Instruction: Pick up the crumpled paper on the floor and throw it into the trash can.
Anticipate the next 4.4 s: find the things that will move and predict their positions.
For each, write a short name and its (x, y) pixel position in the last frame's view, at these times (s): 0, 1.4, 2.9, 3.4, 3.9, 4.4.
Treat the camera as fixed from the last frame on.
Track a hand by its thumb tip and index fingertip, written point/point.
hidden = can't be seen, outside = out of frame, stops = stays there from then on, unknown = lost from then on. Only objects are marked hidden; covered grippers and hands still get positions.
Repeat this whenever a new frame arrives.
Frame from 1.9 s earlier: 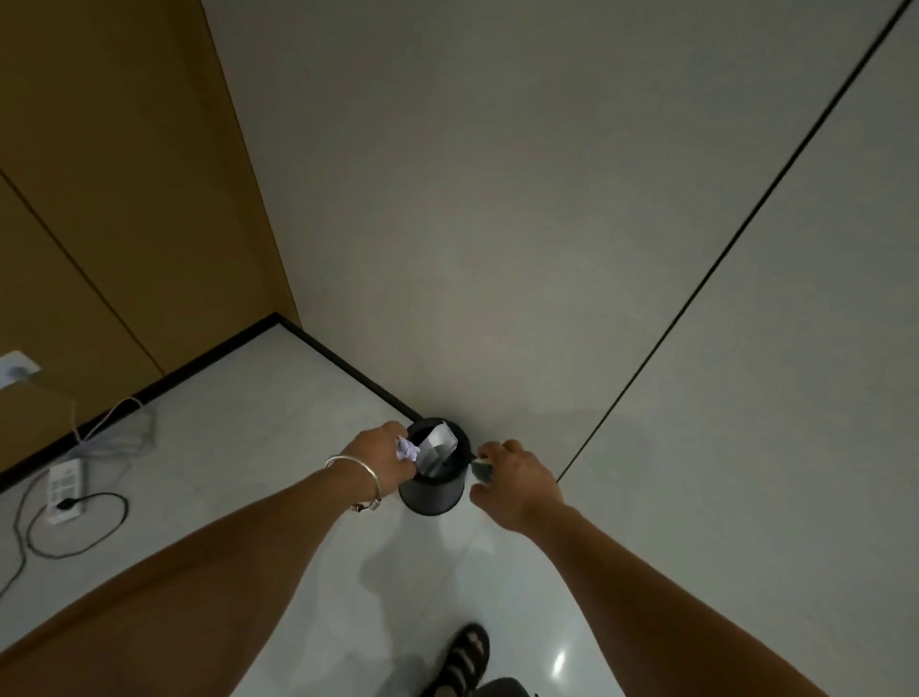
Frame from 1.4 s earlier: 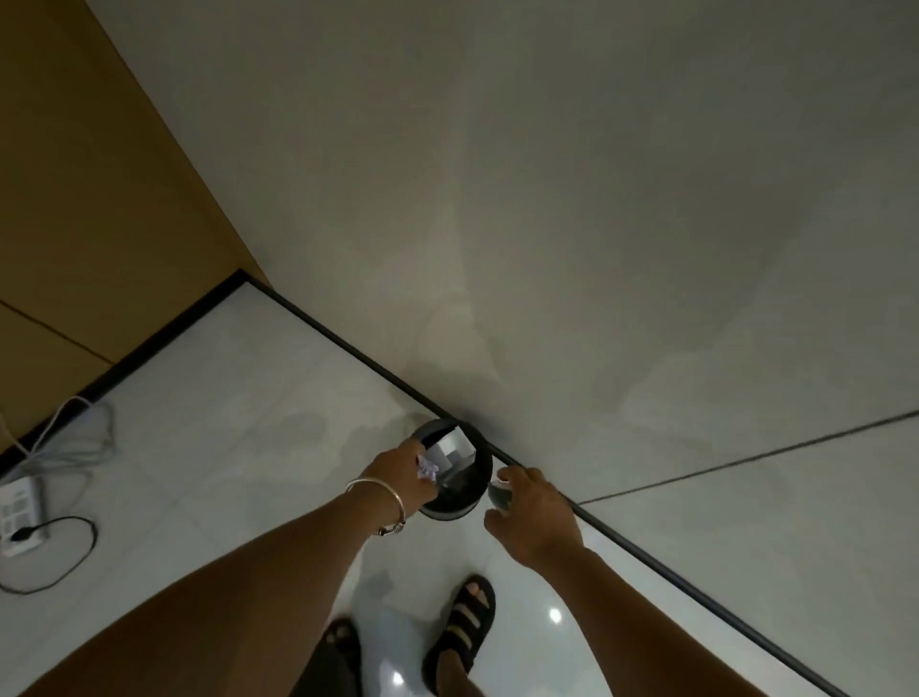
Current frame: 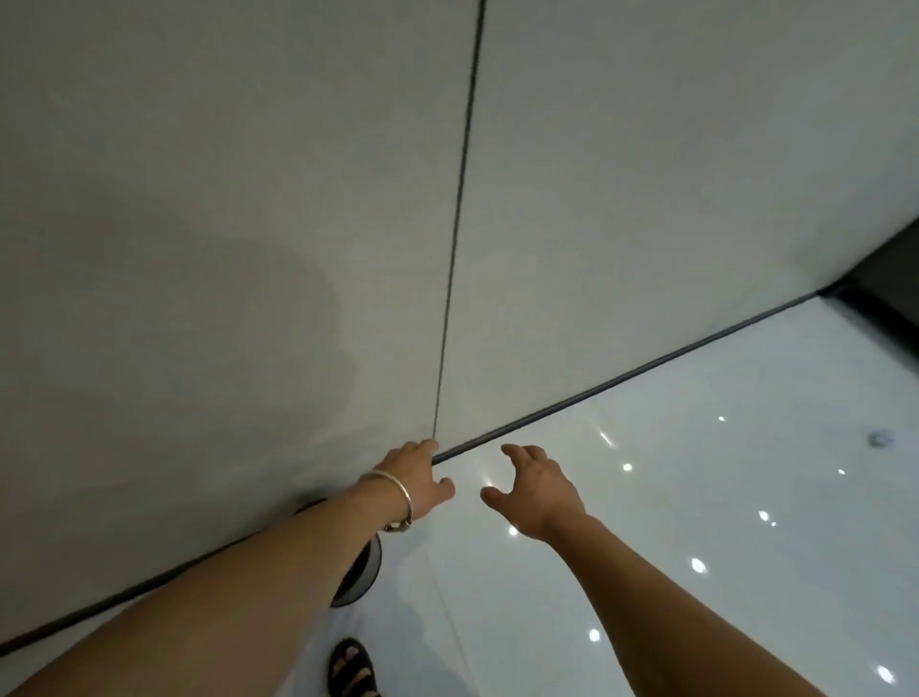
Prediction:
left hand: (452, 479)/(433, 440) outside outside outside outside outside
right hand: (482, 484)/(505, 439) outside outside outside outside outside

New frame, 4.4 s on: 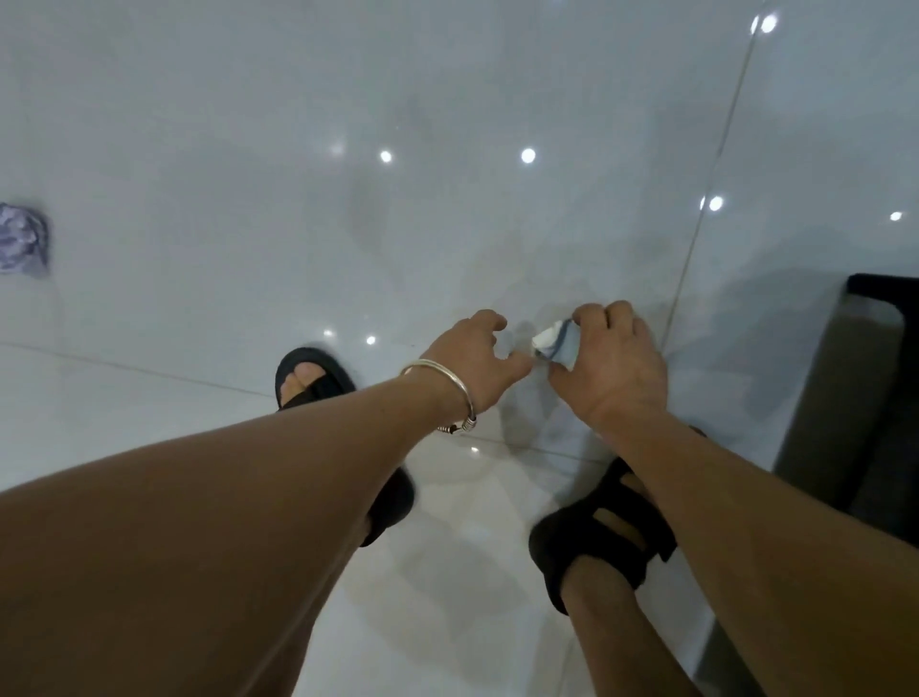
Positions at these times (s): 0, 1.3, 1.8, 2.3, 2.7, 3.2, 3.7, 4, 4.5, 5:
crushed blue and white paper cup: (557, 342) outside outside outside hidden hidden hidden hidden outside outside
crumpled purple paper: (20, 239) (20, 239) (20, 239) outside hidden hidden hidden hidden outside outside
left hand: (526, 352)/(501, 319) outside outside outside unknown
right hand: (553, 359)/(582, 314) outside (22, 286)/outside outside unknown

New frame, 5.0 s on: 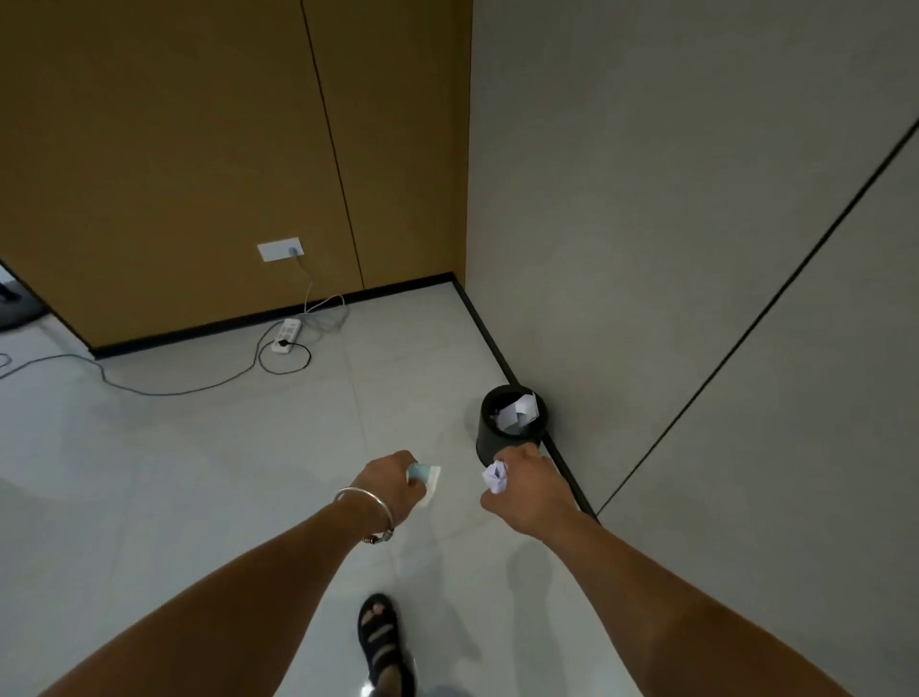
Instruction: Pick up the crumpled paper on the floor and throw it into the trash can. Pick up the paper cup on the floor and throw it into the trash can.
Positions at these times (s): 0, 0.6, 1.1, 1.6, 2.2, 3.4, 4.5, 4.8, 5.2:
crushed blue and white paper cup: (424, 477) (466, 343) (490, 358) (503, 399) hidden hidden hidden hidden hidden
crumpled purple paper: (495, 476) (523, 382) (522, 398) (508, 433) hidden hidden hidden hidden hidden
left hand: (416, 476)/(413, 469) (463, 340)/(459, 343) (489, 356)/(486, 358) (505, 398)/(502, 397) (509, 346)/(510, 346) outside unknown
right hand: (494, 496)/(507, 483) (510, 366)/(521, 359) (516, 374)/(526, 369) (499, 413)/(523, 409) (532, 361)/(556, 366) outside unknown

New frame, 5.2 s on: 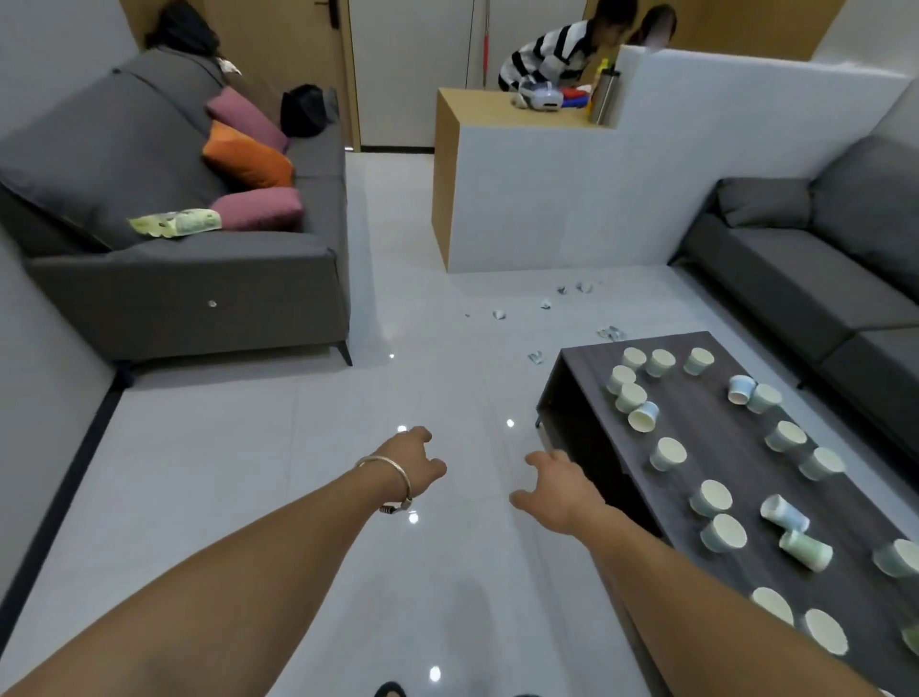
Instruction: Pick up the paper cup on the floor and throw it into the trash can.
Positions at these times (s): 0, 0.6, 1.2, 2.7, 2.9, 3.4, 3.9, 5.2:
small purple paper scrap: hidden (559, 282) hidden hidden (540, 354) hidden hidden hidden
left hand: (438, 462)/(424, 433) (468, 294)/(458, 286) (495, 221)/(489, 219) (530, 350)/(529, 353) (529, 342)/(527, 346) (512, 309)/(514, 314) (457, 298)/(458, 297) (469, 312)/(472, 315)
right hand: (513, 493)/(529, 453) (514, 310)/(523, 298) (538, 249)/(551, 250) (549, 372)/(551, 373) (538, 358)/(540, 358) (510, 309)/(514, 305) (477, 306)/(479, 307) (492, 317)/(497, 307)

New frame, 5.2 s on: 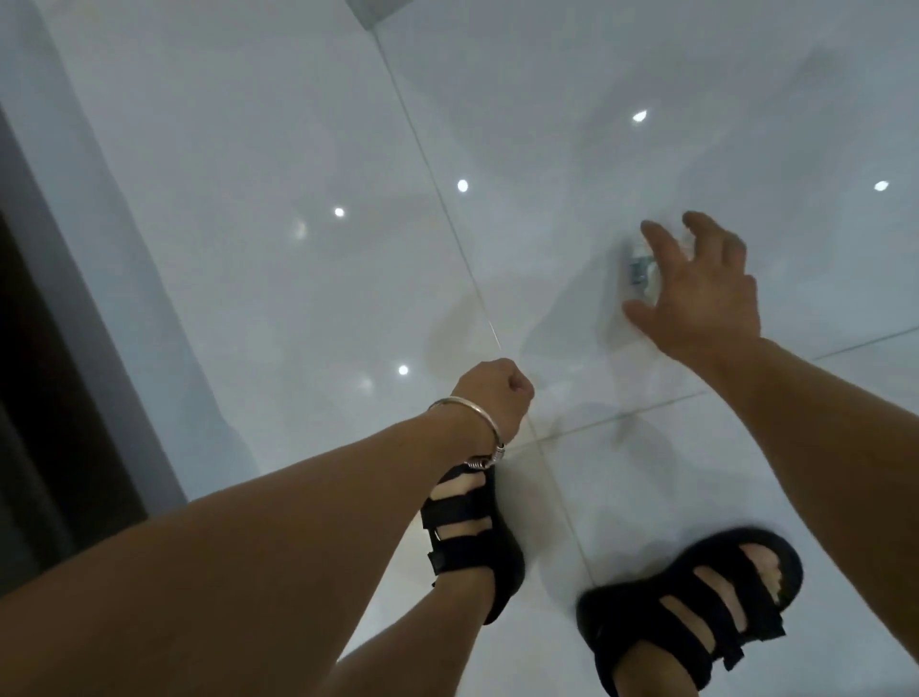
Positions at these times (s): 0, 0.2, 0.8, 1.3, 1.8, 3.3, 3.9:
crushed blue and white paper cup: (645, 273) (627, 309) (904, 488) (797, 494) (757, 463) hidden hidden
left hand: (512, 390)/(528, 397) (491, 403)/(515, 414) (792, 408)/(766, 432) (839, 458)/(815, 511) (770, 461)/(751, 482) unknown
right hand: (628, 306)/(651, 229) (622, 321)/(630, 283) (864, 501)/(914, 488) (885, 457)/(796, 451) (813, 504)/(881, 457) unknown

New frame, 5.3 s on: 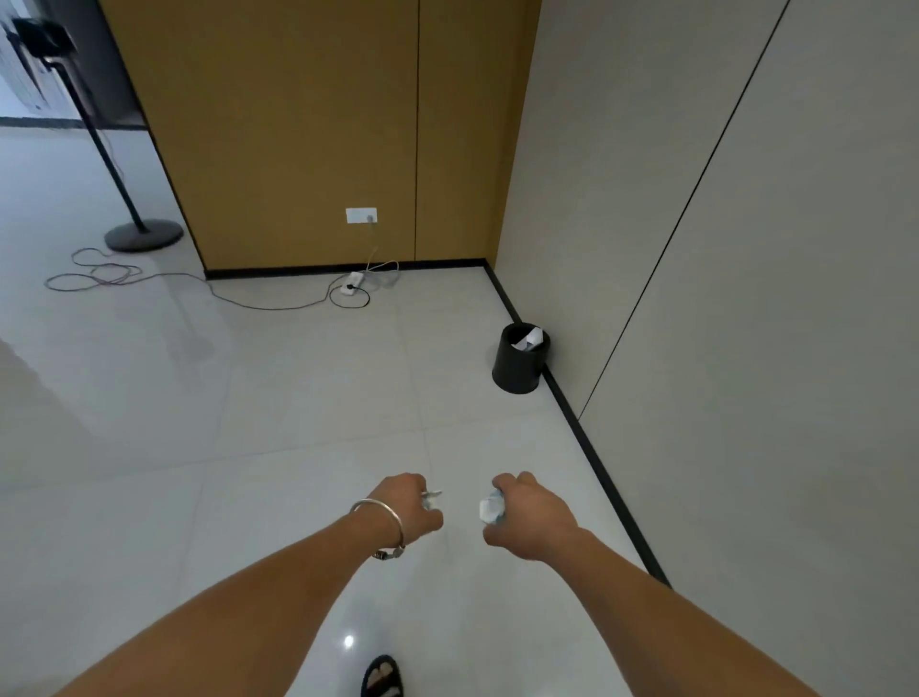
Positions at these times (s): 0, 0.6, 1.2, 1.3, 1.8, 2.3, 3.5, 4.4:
crushed blue and white paper cup: (431, 500) (484, 309) (525, 250) (528, 251) (522, 299) (517, 313) hidden hidden
crushed blue and white paper cup: (491, 507) (526, 329) (552, 261) (551, 261) (538, 303) hidden hidden hidden
left hand: (436, 511)/(420, 508) (488, 317)/(478, 312) (530, 253)/(522, 253) (532, 252)/(524, 255) (527, 299)/(520, 302) (517, 316)/(514, 316) (439, 194)/(444, 200) (391, 349)/(404, 349)
right hand: (485, 531)/(493, 482) (520, 335)/(527, 321) (548, 262)/(553, 257) (546, 261)/(552, 258) (535, 302)/(540, 302) (531, 322)/(536, 320) (458, 198)/(448, 190) (384, 289)/(361, 290)

